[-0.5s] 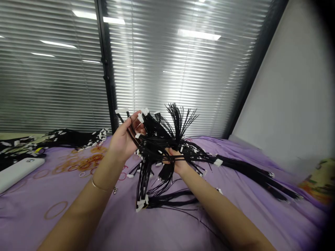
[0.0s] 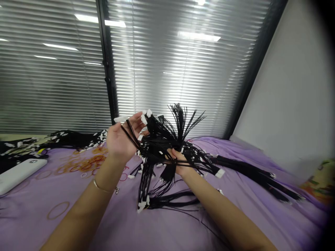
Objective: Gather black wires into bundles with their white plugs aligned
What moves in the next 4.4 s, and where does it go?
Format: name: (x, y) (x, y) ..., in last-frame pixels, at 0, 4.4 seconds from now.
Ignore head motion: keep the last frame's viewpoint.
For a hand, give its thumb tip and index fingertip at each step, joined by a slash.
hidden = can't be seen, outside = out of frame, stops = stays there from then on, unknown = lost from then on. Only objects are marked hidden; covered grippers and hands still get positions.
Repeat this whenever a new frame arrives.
bunch of black wires with bare metal tips: (176, 148) (168, 157)
left hand: (120, 117)/(139, 115) (143, 136)/(134, 111)
right hand: (172, 149)/(174, 158) (161, 155)/(164, 164)

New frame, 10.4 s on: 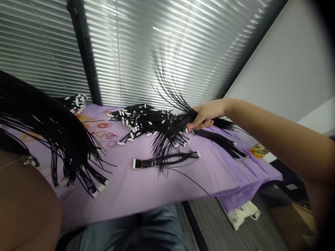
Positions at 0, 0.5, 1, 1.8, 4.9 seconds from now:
bunch of black wires with white plugs: hidden hidden (104, 116) (142, 128) hidden
bunch of black wires with bare metal tips: (188, 119) (167, 154) (167, 159) (167, 159) (162, 161)
rubber-banded black wire bundle with white plug: (165, 161) (165, 161) hidden hidden (155, 158)
right hand: (191, 128)/(192, 132) (176, 162)/(171, 155) (102, 145)/(118, 88) (144, 111)/(131, 105) (164, 163)/(157, 151)

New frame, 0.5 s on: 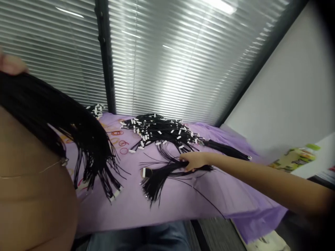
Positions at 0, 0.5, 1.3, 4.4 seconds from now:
bunch of black wires with white plugs: hidden (132, 129) (157, 139) hidden
bunch of black wires with bare metal tips: (177, 165) (180, 171) (180, 171) (171, 173)
rubber-banded black wire bundle with white plug: (170, 174) hidden hidden (165, 169)
right hand: (186, 175)/(181, 167) (126, 153)/(140, 104) (161, 124)/(147, 117) (174, 176)/(167, 161)

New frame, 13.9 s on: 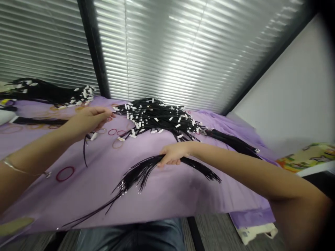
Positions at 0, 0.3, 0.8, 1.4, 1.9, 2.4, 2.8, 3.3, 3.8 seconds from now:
bunch of black wires with bare metal tips: (165, 159) (162, 153) (160, 154) (160, 154) (152, 160) (152, 162) (156, 163) (163, 147) (164, 148)
single black wire: hidden (98, 134) (131, 148) hidden hidden hidden hidden hidden hidden
right hand: (158, 169)/(164, 168) (161, 159)/(162, 153) (158, 149)/(156, 137) (175, 153)/(177, 156) (150, 167)/(141, 158) (152, 165)/(149, 161) (157, 167)/(153, 164) (162, 149)/(160, 151) (163, 150)/(160, 152)

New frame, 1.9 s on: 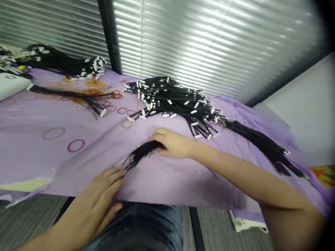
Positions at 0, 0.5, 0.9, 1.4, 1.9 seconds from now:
bunch of black wires with bare metal tips: (161, 144) (161, 146) (165, 148) (177, 132) (177, 133)
left hand: (122, 201)/(127, 181) (126, 189)/(129, 160) (128, 182)/(133, 155) (131, 150)/(126, 160) (144, 147)/(136, 156)
right hand: (158, 150)/(150, 141) (161, 149)/(157, 145) (166, 152)/(162, 148) (174, 134)/(171, 136) (175, 135)/(171, 137)

